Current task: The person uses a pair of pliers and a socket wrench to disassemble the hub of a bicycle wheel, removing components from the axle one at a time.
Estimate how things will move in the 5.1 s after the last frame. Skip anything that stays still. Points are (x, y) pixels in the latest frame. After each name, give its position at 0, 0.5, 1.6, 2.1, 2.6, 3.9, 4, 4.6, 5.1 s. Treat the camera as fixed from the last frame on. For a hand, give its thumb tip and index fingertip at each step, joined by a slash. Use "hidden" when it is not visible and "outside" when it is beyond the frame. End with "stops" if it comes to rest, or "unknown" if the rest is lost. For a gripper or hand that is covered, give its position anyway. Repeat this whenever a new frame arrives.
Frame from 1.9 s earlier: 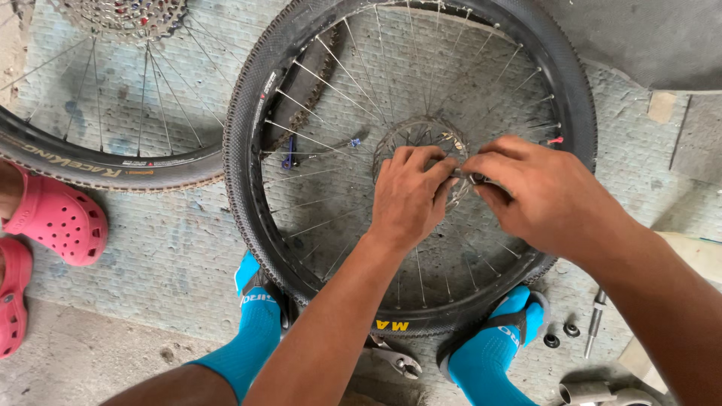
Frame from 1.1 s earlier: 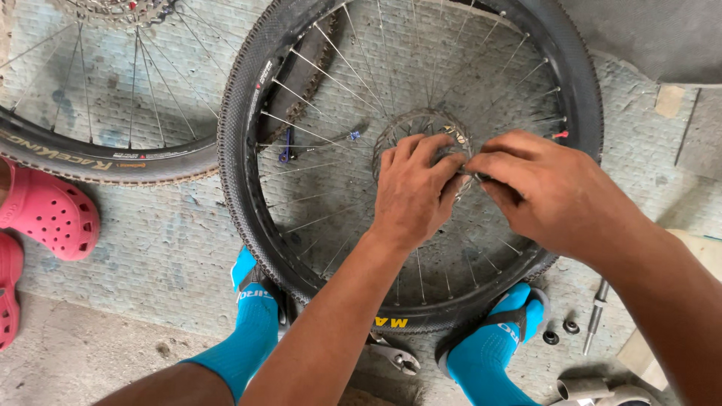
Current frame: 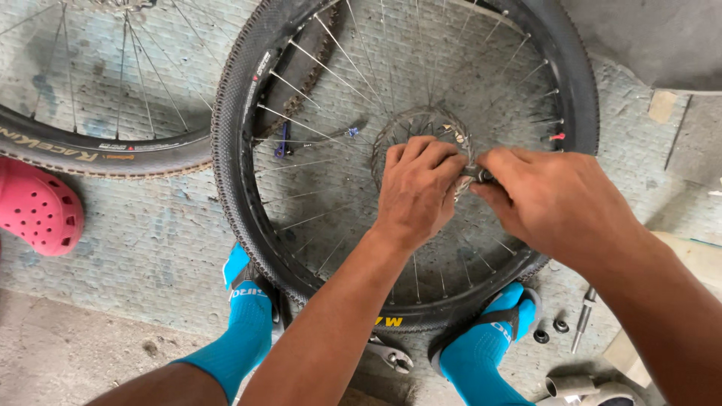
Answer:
hub axle with metal end nut: (483, 175) (485, 175) (473, 174) (470, 173) (470, 172) (468, 173) (470, 171) (470, 172) (502, 173)
left hand: (463, 181)/(466, 163) (463, 181)/(465, 163) (456, 181)/(459, 168) (451, 178)/(460, 169) (456, 178)/(462, 164) (451, 179)/(459, 166) (449, 176)/(460, 165) (450, 178)/(457, 164) (473, 190)/(494, 167)
right hand: (476, 194)/(495, 173) (475, 191)/(506, 174) (465, 204)/(499, 165) (460, 188)/(502, 178) (480, 211)/(507, 192) (458, 187)/(484, 173) (463, 189)/(499, 185) (460, 190)/(496, 175) (478, 187)/(474, 161)

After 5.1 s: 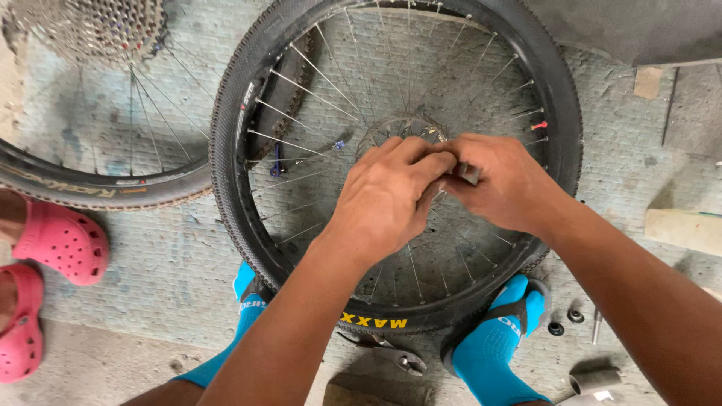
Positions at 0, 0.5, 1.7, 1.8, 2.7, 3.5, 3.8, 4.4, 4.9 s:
left hand: (434, 189)/(448, 165) (431, 180)/(432, 171) (427, 173)/(410, 177) (435, 177)/(431, 162) (424, 176)/(412, 177) (433, 169)/(414, 171) (446, 178)/(433, 172) (446, 175)/(430, 167) (427, 178)/(424, 173)
right hand: (444, 186)/(437, 163) (441, 184)/(451, 169) (434, 177)/(450, 169) (436, 182)/(444, 168) (435, 185)/(451, 176) (430, 192)/(446, 177) (437, 184)/(454, 181) (434, 181)/(441, 165) (431, 188)/(439, 168)

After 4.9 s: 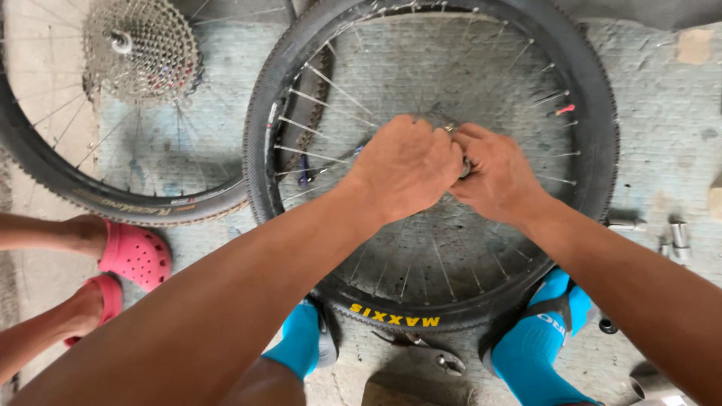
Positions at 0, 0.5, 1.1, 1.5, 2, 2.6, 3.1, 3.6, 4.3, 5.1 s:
hub axle with metal end nut: (465, 167) (471, 170) (449, 158) (437, 162) (440, 156) (439, 156) (436, 154) (438, 148) (442, 162) (438, 157)
left hand: (437, 170)/(435, 164) (441, 173)/(434, 165) (452, 175)/(447, 142) (454, 171)/(449, 148) (457, 168)/(449, 142) (451, 165)/(448, 143) (454, 157)/(450, 148) (452, 158)/(451, 149) (456, 170)/(452, 152) (457, 155)/(450, 145)
right hand: (445, 179)/(451, 158) (449, 175)/(458, 161) (446, 174)/(483, 155) (468, 178)/(454, 164) (471, 173)/(460, 153) (455, 165)/(459, 153) (462, 168)/(455, 154) (454, 161)/(463, 146) (474, 173)/(462, 156) (470, 164)/(459, 150)

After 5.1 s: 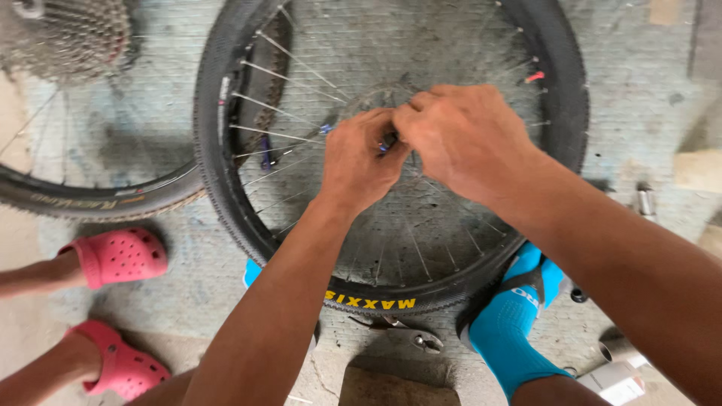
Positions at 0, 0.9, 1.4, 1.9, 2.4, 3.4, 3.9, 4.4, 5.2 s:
hub axle with metal end nut: (394, 136) (400, 135) (411, 136) (405, 131) (403, 135) (399, 144) stops
left hand: (414, 133)/(406, 123) (418, 132)/(411, 118) (411, 149)/(417, 113) (414, 147)/(407, 123) (416, 152)/(412, 126) (410, 152)/(409, 127) (411, 154)/(408, 129) (415, 157)/(405, 131) (410, 151)/(407, 130)
right hand: (427, 142)/(415, 128) (433, 147)/(421, 129) (411, 158)/(429, 128) (414, 142)/(433, 129) (432, 152)/(426, 133) (408, 141)/(433, 132) (421, 150)/(415, 134) (429, 165)/(413, 138) (404, 144)/(432, 136)

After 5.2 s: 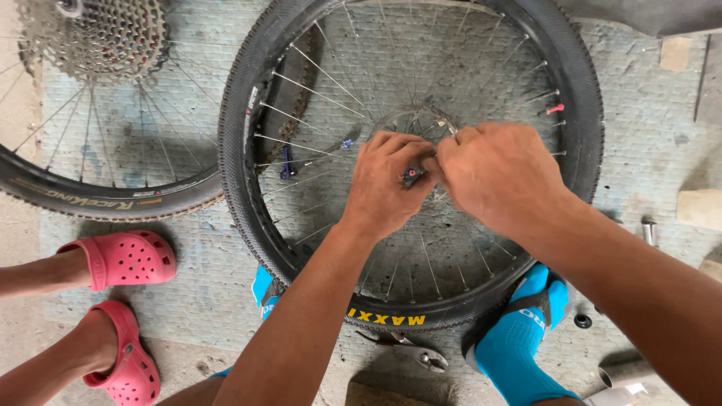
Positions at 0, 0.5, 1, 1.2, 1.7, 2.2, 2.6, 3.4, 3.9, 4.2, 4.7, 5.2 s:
right hand: (432, 166)/(460, 161) (434, 164)/(451, 155) (451, 174)/(453, 163) (449, 179)/(449, 157) (436, 187)/(458, 155) (436, 186)/(469, 176) (428, 182)/(452, 154) (445, 172)/(444, 155) (432, 179)/(453, 156) (444, 171)/(444, 160) (449, 174)/(442, 159) (439, 179)/(442, 151)

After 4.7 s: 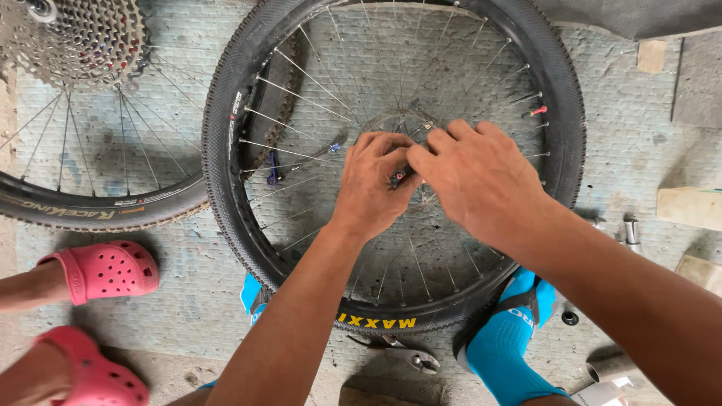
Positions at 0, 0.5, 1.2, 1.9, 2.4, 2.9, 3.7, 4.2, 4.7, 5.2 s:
steel axle rod: (609, 322) (609, 322) (609, 322) (609, 322) (609, 322) (609, 322) (609, 322) (609, 322) (609, 322) (605, 285)
left hand: (420, 177)/(420, 159) (421, 176)/(419, 155) (419, 176)/(420, 157) (418, 178)/(420, 154) (418, 175)/(416, 156) (418, 179)/(416, 155) (417, 175)/(415, 155) (420, 175)/(418, 153) (401, 163)/(397, 156) (390, 169)/(381, 161)
right hand: (436, 177)/(428, 163) (426, 183)/(428, 155) (428, 176)/(432, 160) (425, 178)/(450, 163) (433, 180)/(428, 161) (421, 182)/(422, 157) (417, 178)/(434, 167) (421, 174)/(440, 157) (625, 265)/(642, 249) (599, 332)/(601, 327)

